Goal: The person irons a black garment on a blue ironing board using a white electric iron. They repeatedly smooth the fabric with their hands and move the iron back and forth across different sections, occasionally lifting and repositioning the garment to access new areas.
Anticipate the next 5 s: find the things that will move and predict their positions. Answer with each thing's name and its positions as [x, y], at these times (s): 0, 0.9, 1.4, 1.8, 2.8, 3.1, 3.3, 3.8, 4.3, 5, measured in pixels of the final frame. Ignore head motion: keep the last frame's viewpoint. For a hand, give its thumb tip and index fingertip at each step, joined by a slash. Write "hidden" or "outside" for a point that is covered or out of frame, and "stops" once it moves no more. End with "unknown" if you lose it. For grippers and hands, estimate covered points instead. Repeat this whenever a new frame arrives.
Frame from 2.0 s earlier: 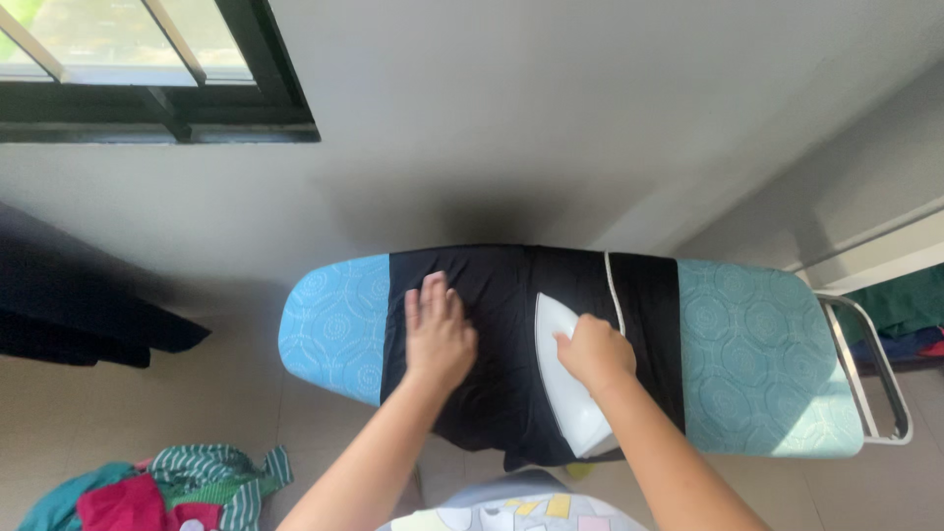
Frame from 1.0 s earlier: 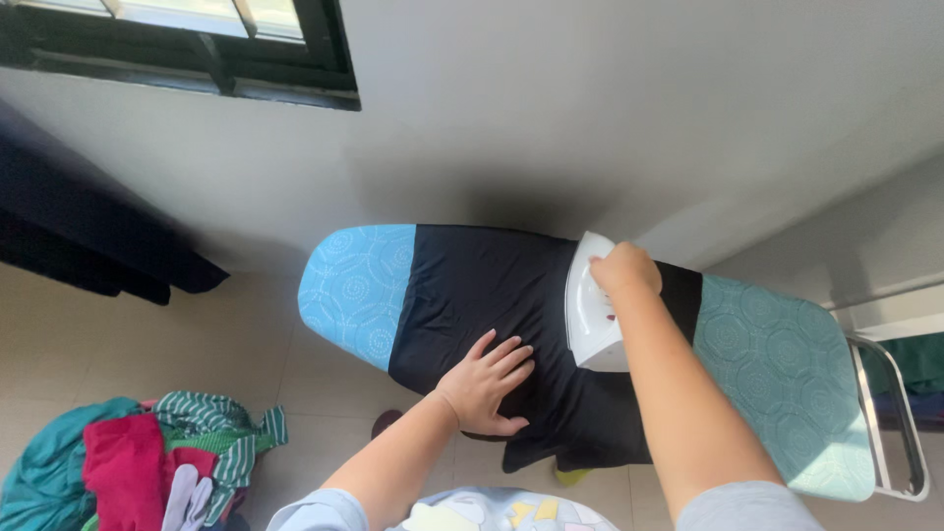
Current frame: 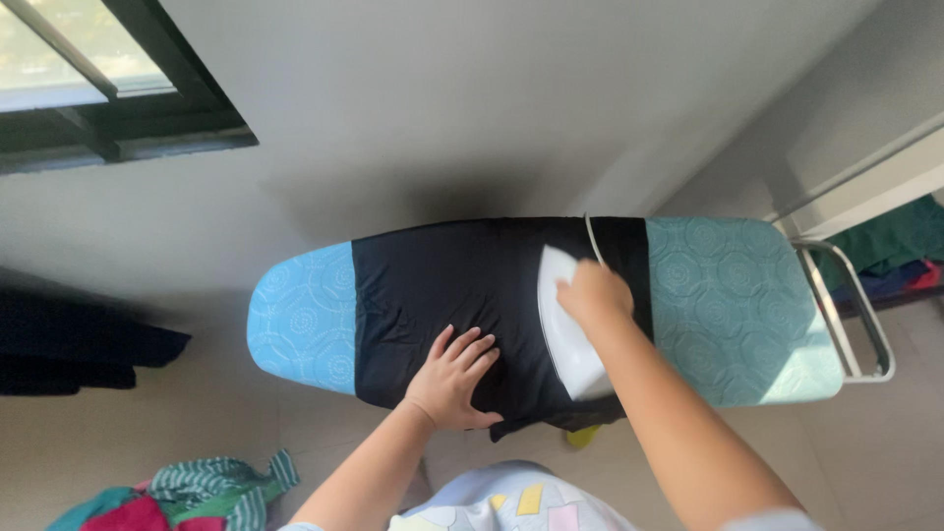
white electric iron: [575, 324] [584, 315] [593, 279] [617, 299] [650, 351] [641, 330] [532, 322] [526, 318] [534, 335] [553, 334]
left hand: [495, 424]/[495, 354] [498, 430]/[500, 359] [498, 426]/[498, 358] [497, 426]/[498, 358] [497, 429]/[496, 359] [503, 403]/[481, 341] [499, 393]/[475, 338] [489, 378]/[469, 328] [484, 377]/[468, 329] [476, 377]/[461, 329]
right hand: [559, 285]/[581, 283] [572, 273]/[597, 280] [581, 242]/[606, 245] [607, 256]/[632, 254] [638, 313]/[668, 314] [623, 287]/[654, 291] [514, 283]/[540, 277] [508, 276]/[530, 282] [513, 296]/[538, 299] [529, 298]/[559, 294]

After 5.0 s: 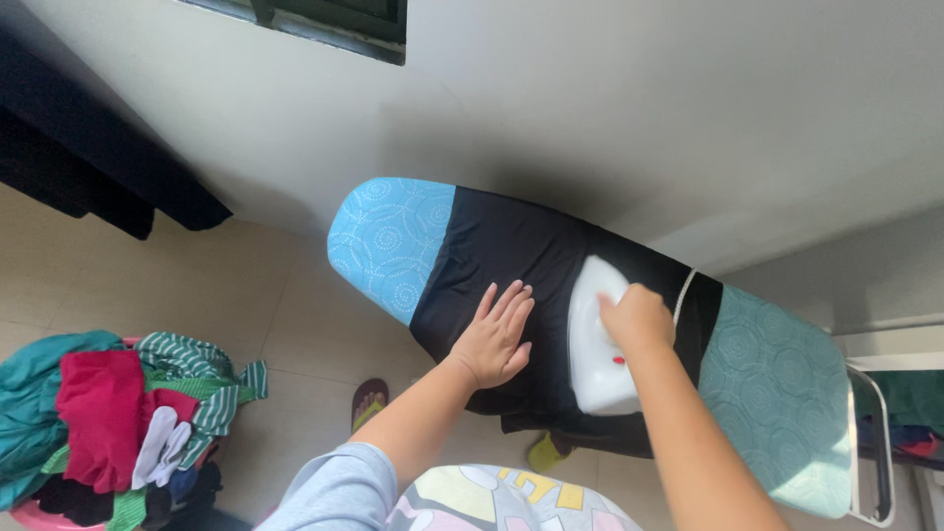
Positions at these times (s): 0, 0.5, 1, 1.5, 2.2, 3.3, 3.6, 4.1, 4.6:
white electric iron: [605, 338] [613, 353] [529, 295] [530, 311] [514, 275] [510, 283] [519, 330] [553, 382] [611, 315]
black garment: [555, 314] [556, 325] [559, 343] [565, 350] [552, 349] [554, 355] [564, 352] [566, 319] [566, 319]
left hand: [524, 347]/[526, 299] [426, 308]/[403, 296] [428, 311]/[398, 311] [435, 321]/[416, 332] [414, 311]/[411, 327] [416, 307]/[414, 323] [412, 309]/[412, 326] [469, 295]/[464, 274] [512, 319]/[499, 272]
right hand: [597, 296]/[623, 303] [600, 313]/[628, 322] [506, 305]/[526, 281] [507, 310]/[526, 286] [490, 247]/[522, 243] [483, 259]/[513, 246] [491, 314]/[515, 298] [533, 342]/[564, 338] [606, 272]/[631, 284]

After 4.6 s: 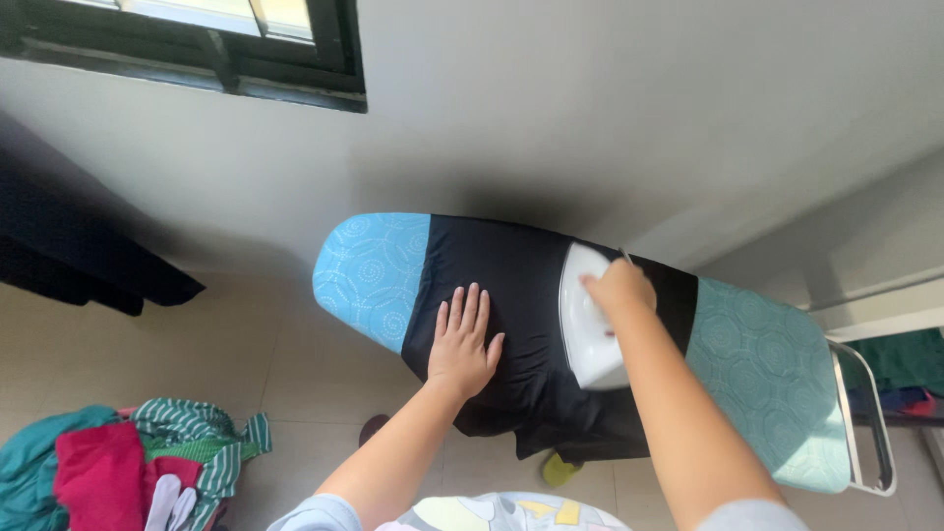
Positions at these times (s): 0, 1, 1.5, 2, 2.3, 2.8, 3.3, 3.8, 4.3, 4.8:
white electric iron: [593, 319] [641, 319] [663, 350] [681, 350] [696, 384] [585, 366] [595, 348] [591, 357] [591, 335] [588, 330]
black garment: [546, 336] [546, 336] [546, 336] [546, 336] [546, 336] [561, 306] [558, 308] [553, 311] [535, 327] [539, 329]
left hand: [499, 336]/[481, 292] [500, 335]/[487, 290] [497, 335]/[486, 288] [498, 327]/[475, 281] [396, 323]/[378, 303] [423, 309]/[415, 315] [434, 269]/[427, 269] [434, 273]/[425, 271] stops
right hand: [582, 278]/[608, 286] [629, 277]/[652, 295] [652, 307]/[680, 321] [671, 311]/[697, 329] [680, 354]/[699, 360] [562, 355]/[586, 341] [575, 358]/[594, 335] [573, 368]/[585, 343] [570, 322]/[596, 309] [564, 315]/[590, 302]

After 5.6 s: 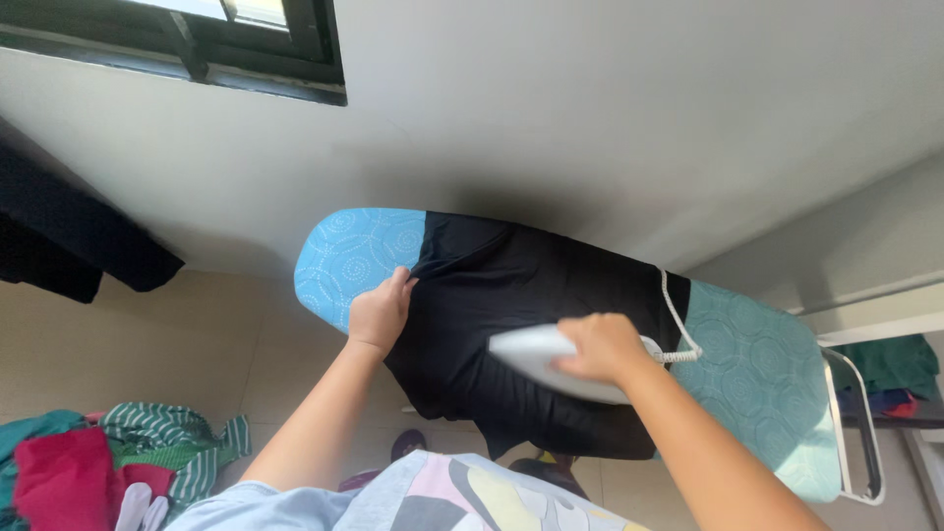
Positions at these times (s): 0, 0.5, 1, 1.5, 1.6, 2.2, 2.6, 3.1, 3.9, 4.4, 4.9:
white electric iron: [572, 363] [582, 356] [585, 358] [592, 349] [587, 350] [587, 384] [601, 351] [577, 336] [570, 342] [568, 332] [559, 322]
black garment: [537, 316] [530, 306] [525, 346] [525, 342] [522, 341] [534, 332] [528, 336] [519, 342] [512, 323] [512, 342] [508, 337]
left hand: [415, 280]/[404, 281] [414, 284]/[404, 281] [413, 285]/[403, 284] [420, 281]/[405, 278] [418, 279]/[402, 277] [434, 212]/[425, 214] [428, 203]/[405, 212] [391, 290]/[388, 300] [382, 289]/[377, 300] stops
right hand: [553, 360]/[570, 341] [557, 349]/[577, 333] [561, 351]/[585, 337] [569, 326]/[597, 318] [565, 338]/[586, 324] [568, 399]/[579, 375] [583, 324]/[612, 324] [551, 324]/[585, 315] [553, 358]/[565, 329] [541, 328]/[563, 309] [533, 306]/[563, 293]

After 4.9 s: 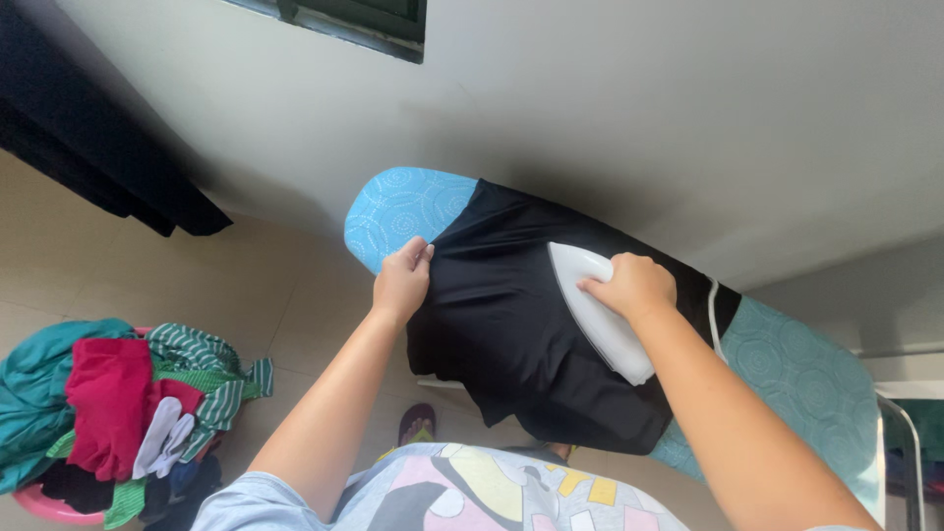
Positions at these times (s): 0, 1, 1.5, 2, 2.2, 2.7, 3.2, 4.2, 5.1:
white electric iron: [602, 310] [585, 322] [584, 341] [590, 324] [596, 349] [818, 392] [926, 530] [936, 496] [936, 496]
black garment: [546, 317] [539, 323] [553, 292] [540, 324] [549, 306] [553, 315] [553, 315] [553, 315] [569, 337]
left hand: [431, 246]/[426, 259] [427, 245]/[424, 258] [423, 246]/[420, 258] [424, 247]/[422, 256] [423, 248]/[422, 260] [474, 311]/[487, 286] [552, 429]/[580, 401] [438, 188]/[419, 185] [394, 297]/[396, 309]
right hand: [577, 289]/[610, 281] [561, 309]/[589, 293] [565, 347]/[575, 321] [568, 320]/[586, 299] [594, 380]/[601, 353] [891, 418]/[850, 414] outside [808, 413]/[810, 408] [735, 448]/[721, 459]

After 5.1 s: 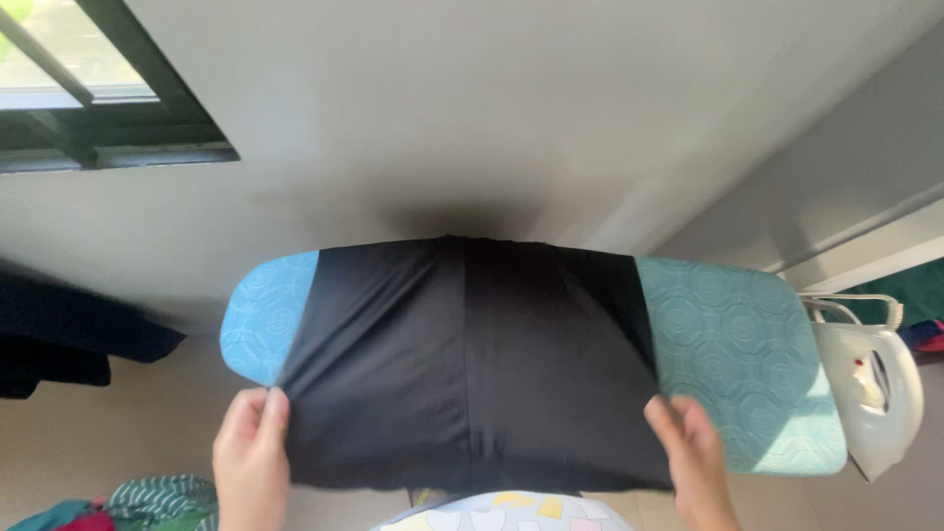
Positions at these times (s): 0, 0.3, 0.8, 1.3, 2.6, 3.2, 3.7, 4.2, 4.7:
white electric iron: [870, 392] [870, 392] [870, 392] [870, 392] [800, 345] [484, 332] [470, 332] stops
black garment: [469, 369] [477, 366] [481, 353] [469, 351] [487, 351] [457, 363] [453, 363] stops
left hand: [278, 399]/[286, 408] [324, 442]/[311, 444] [331, 271]/[315, 278] [442, 310]/[437, 280] [318, 311]/[312, 314] [310, 312]/[307, 315] stops
right hand: [670, 408]/[667, 420] [626, 445]/[646, 435] [627, 306]/[630, 306] [766, 366]/[764, 348] [816, 362]/[810, 328] [463, 311]/[493, 292] [455, 307]/[487, 290] [443, 298]/[478, 289] [445, 304]/[477, 288]

